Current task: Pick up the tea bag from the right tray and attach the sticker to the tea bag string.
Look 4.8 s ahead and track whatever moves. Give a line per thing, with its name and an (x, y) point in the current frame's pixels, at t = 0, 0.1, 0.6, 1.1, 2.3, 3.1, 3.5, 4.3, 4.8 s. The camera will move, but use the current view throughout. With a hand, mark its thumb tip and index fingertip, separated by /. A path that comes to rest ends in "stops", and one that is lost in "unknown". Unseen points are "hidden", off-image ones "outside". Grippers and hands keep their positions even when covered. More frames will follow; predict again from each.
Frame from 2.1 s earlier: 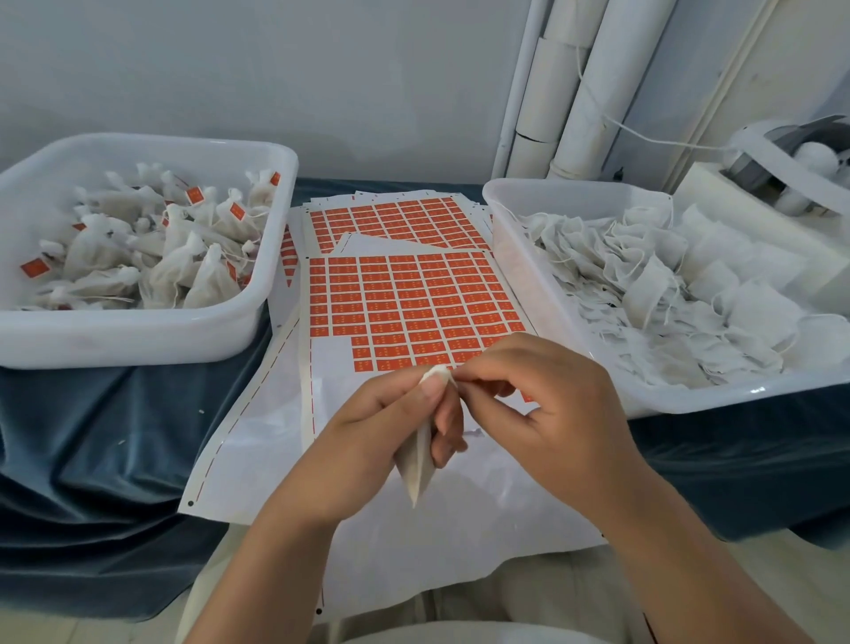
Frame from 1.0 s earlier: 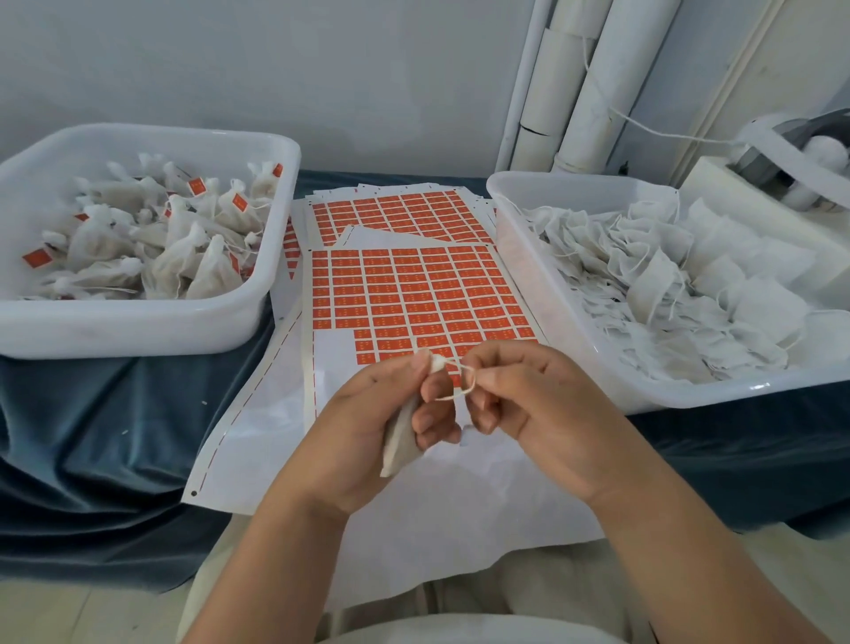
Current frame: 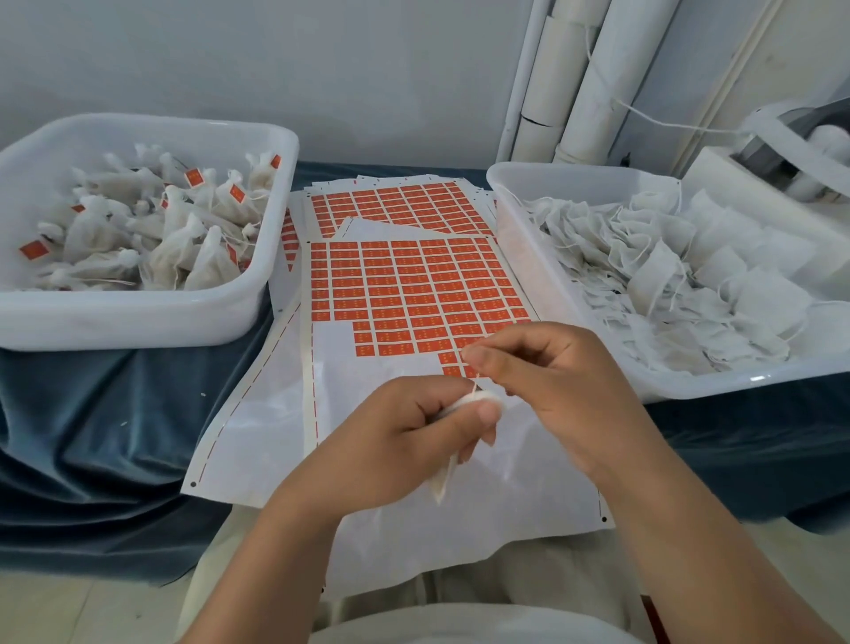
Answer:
white drawstring tea bag: (450, 445) (447, 440) (420, 424) (429, 426) (415, 397) (445, 400) (523, 408) hidden hidden
orange sticker with white back: hidden hidden hidden hidden hidden hidden hidden (474, 364) (462, 344)
sheet of orange stickers: (429, 340) (429, 340) (429, 340) (429, 340) (429, 340) (429, 340) (429, 340) (433, 343) (455, 327)
left hand: (496, 399)/(497, 439) (491, 379)/(494, 428) (448, 342)/(463, 399) (459, 354)/(472, 410) (444, 342)/(453, 368) (438, 327)/(473, 335) (355, 292)/(348, 287) (402, 365)/(419, 341) (429, 374)/(446, 360)
right hand: (471, 350)/(462, 352) (474, 349)/(470, 357) (465, 354)/(448, 360) (477, 366)/(468, 390) (471, 340)/(470, 358) (502, 318)/(493, 336) (548, 311)/(552, 334) (444, 363)/(454, 350) (459, 347)/(475, 382)

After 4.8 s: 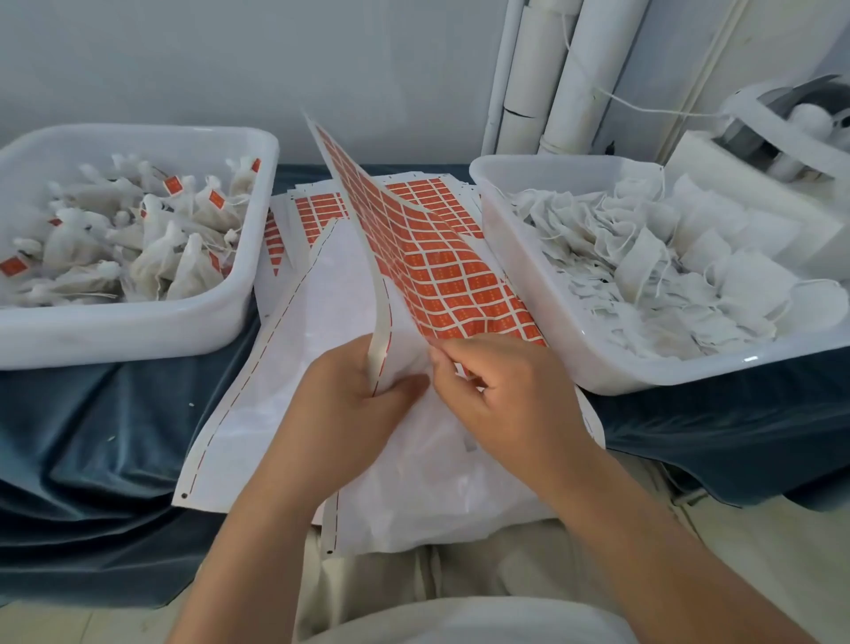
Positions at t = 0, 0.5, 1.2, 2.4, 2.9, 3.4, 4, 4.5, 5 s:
white drawstring tea bag: hidden hidden (474, 434) (414, 538) (423, 441) (427, 407) (471, 462) (412, 471) (405, 466)
orange sticker with white back: (449, 341) (469, 314) (420, 320) (410, 324) (399, 314) (415, 325) (448, 381) (454, 384) (461, 387)
sheet of orange stickers: (438, 325) (431, 324) (407, 347) (418, 363) (392, 343) stops
left hand: (417, 373)/(433, 358) (397, 353)/(379, 308) (398, 322)/(416, 329) (384, 328)/(398, 335) (373, 321)/(391, 329) (390, 326)/(406, 335) (429, 373)/(432, 391) (446, 375)/(447, 390) (443, 349)/(462, 371)
right hand: (445, 345)/(463, 379) (500, 322)/(503, 361) (481, 323)/(447, 311) (433, 536)/(418, 529) (439, 425)/(425, 396) (447, 350)/(447, 379) (427, 413)/(461, 440) (449, 367)/(472, 388) (460, 347)/(464, 377)

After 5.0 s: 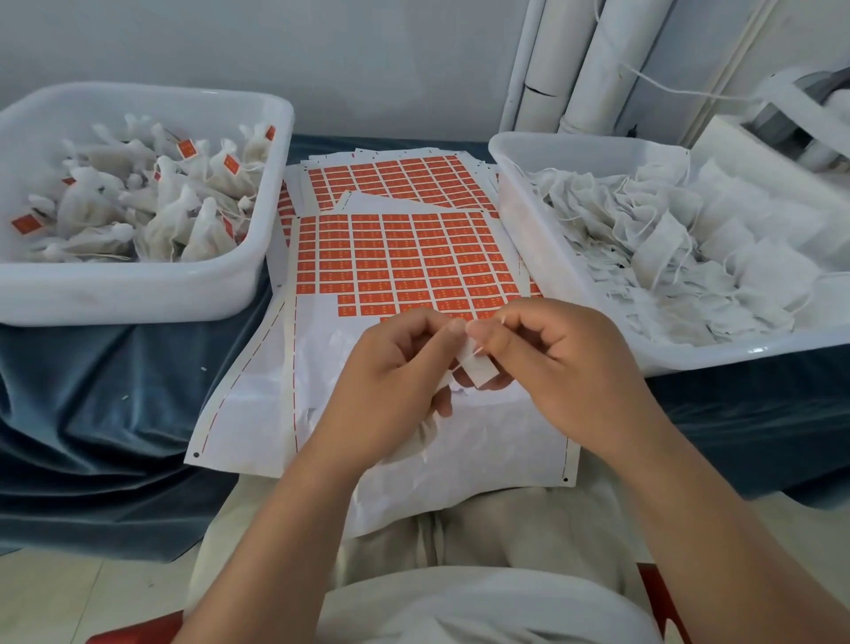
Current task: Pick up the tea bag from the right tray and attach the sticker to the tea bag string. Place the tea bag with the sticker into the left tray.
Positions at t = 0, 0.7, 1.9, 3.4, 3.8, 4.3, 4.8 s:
white drawstring tea bag: (416, 436) (419, 430) (410, 425) hidden (405, 426) (393, 404) (202, 231)
orange sticker with white back: (474, 361) (479, 334) (471, 339) (459, 338) (459, 342) (437, 319) (216, 145)
left hand: (458, 322)/(476, 345) (456, 317)/(479, 336) (428, 299)/(476, 328) (448, 313)/(469, 347) (446, 315)/(466, 334) (425, 301)/(432, 317) (189, 119)/(214, 136)
right hand: (477, 320)/(478, 351) (486, 305)/(495, 343) (483, 306)/(473, 341) (456, 330)/(462, 362) (464, 326)/(466, 365) (471, 315)/(451, 359) (451, 335)/(435, 374)

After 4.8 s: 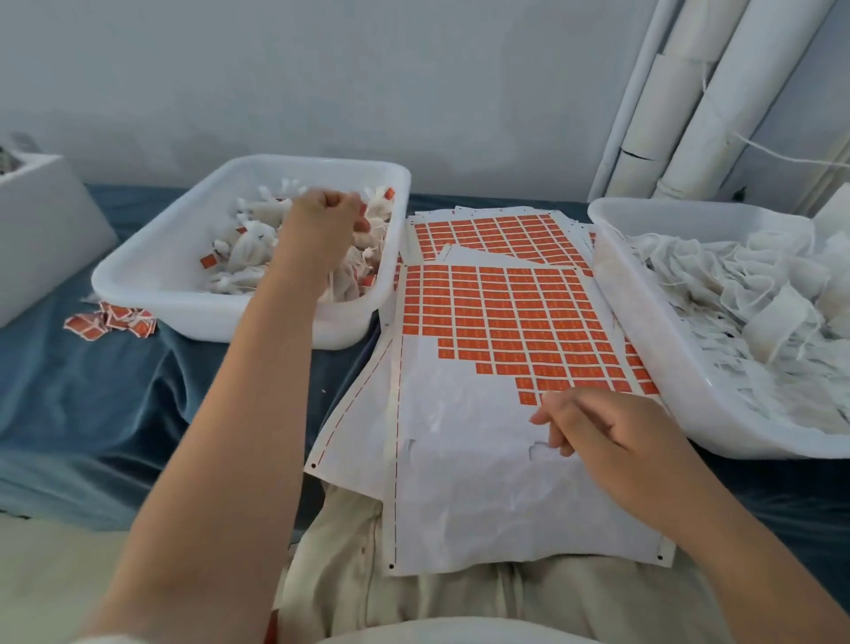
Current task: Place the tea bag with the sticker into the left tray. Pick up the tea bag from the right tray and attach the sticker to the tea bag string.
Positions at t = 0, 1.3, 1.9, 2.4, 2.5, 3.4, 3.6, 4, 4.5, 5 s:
white drawstring tea bag: (780, 323) (798, 309) (581, 412) (565, 410) (563, 413) (572, 430) (574, 442) (562, 430) (577, 410) (557, 397)
left hand: (347, 190)/(361, 202) (545, 361)/(541, 394) (581, 378)/(583, 388) (561, 377)/(570, 380) (603, 386)/(601, 371) (577, 376)/(591, 413) (581, 380)/(604, 410) (586, 410)/(596, 435) (583, 375)/(617, 401) (563, 367)/(586, 393)
right hand: (559, 389)/(536, 423) (826, 279)/(807, 262) (587, 374)/(575, 354) (587, 377)/(613, 420) (579, 375)/(609, 423) (634, 344)/(663, 382) (643, 327)/(656, 369) (658, 328)/(635, 360) (617, 343)/(589, 359) (575, 393)/(579, 407)

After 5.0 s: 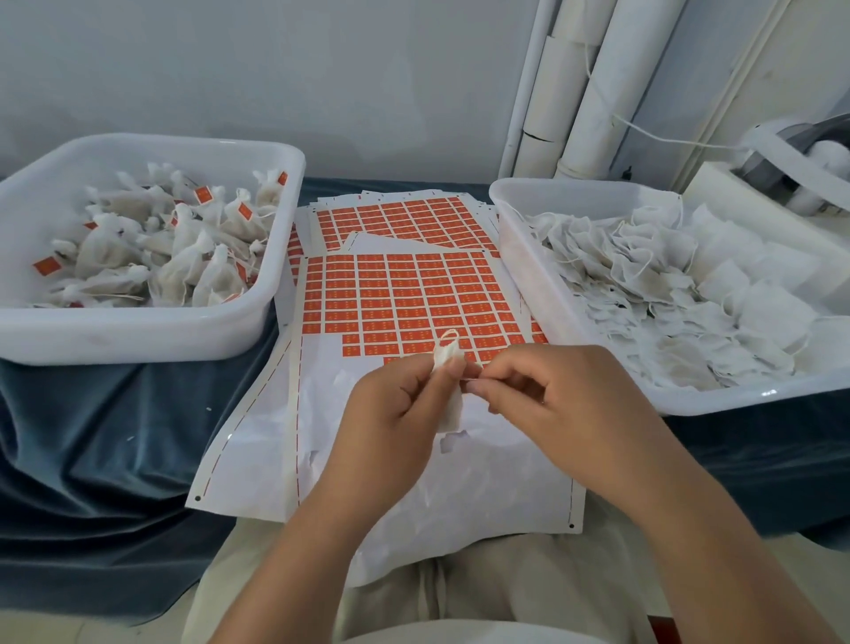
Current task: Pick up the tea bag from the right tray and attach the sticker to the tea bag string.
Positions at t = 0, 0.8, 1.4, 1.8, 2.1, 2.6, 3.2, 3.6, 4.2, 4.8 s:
white drawstring tea bag: (449, 392) (475, 432) (451, 452) (442, 459) (442, 467) (450, 477) (437, 475) (435, 461) (413, 410) (443, 413)
left hand: (456, 359)/(484, 381) (505, 423)/(509, 449) (475, 393)/(495, 437) (472, 386)/(484, 447) (477, 392)/(487, 454) (488, 413)/(505, 464) (472, 399)/(496, 452) (461, 376)/(497, 428) (403, 332)/(428, 375) (470, 364)/(477, 381)
right hand: (471, 383)/(478, 396) (474, 391)/(472, 401) (485, 396)/(477, 418) (480, 391)/(471, 417) (479, 403)/(474, 430) (488, 414)/(491, 430) (475, 405)/(469, 423) (483, 388)/(480, 395) (511, 363)/(500, 371) (488, 354)/(479, 363)

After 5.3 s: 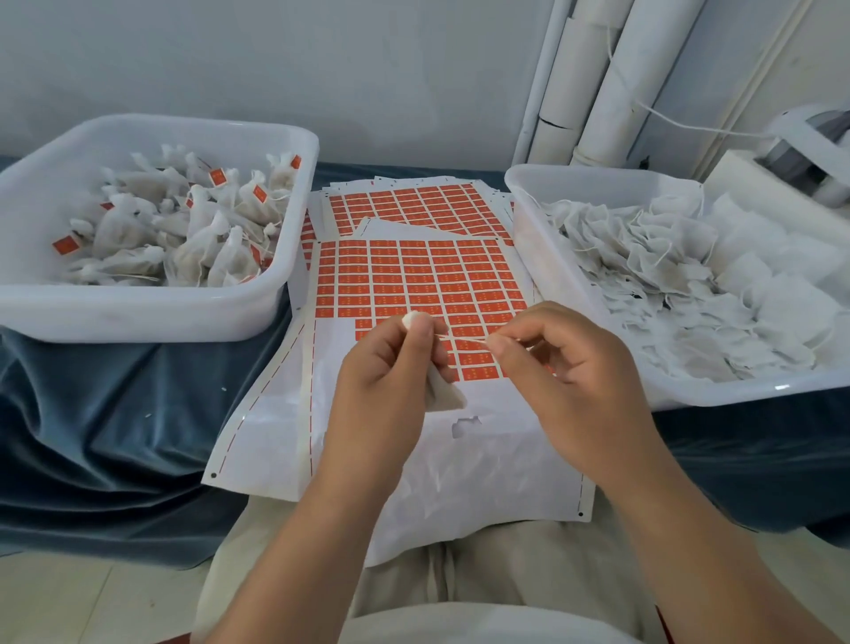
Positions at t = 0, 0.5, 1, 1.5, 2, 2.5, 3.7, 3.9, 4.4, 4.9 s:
sheet of orange stickers: (433, 337) (433, 337) (431, 347) (431, 351) (439, 353) (432, 355) (407, 326) stops
white drawstring tea bag: (440, 380) (480, 395) hidden hidden hidden hidden (493, 436) (501, 425) (460, 422) (466, 427)
orange sticker with white back: hidden hidden (451, 376) (449, 377) (456, 370) (533, 339) (487, 330) (455, 329) (443, 342) (473, 375)
left hand: (418, 311)/(452, 345) (465, 336)/(496, 358) (456, 398)/(427, 355) (436, 388)/(424, 356) (437, 386)/(431, 384) (442, 371)/(440, 366) (475, 333)/(486, 337) (460, 318)/(462, 322) (438, 335)/(441, 341) (468, 370)/(476, 377)
right hand: (497, 337)/(493, 353) (538, 304)/(515, 333) (454, 382)/(463, 362) (453, 384)/(454, 373) (454, 386)/(461, 386) (514, 334)/(529, 374) (514, 312)/(494, 319) (515, 336)/(479, 299) (475, 358)/(475, 349) (476, 361)/(470, 364)

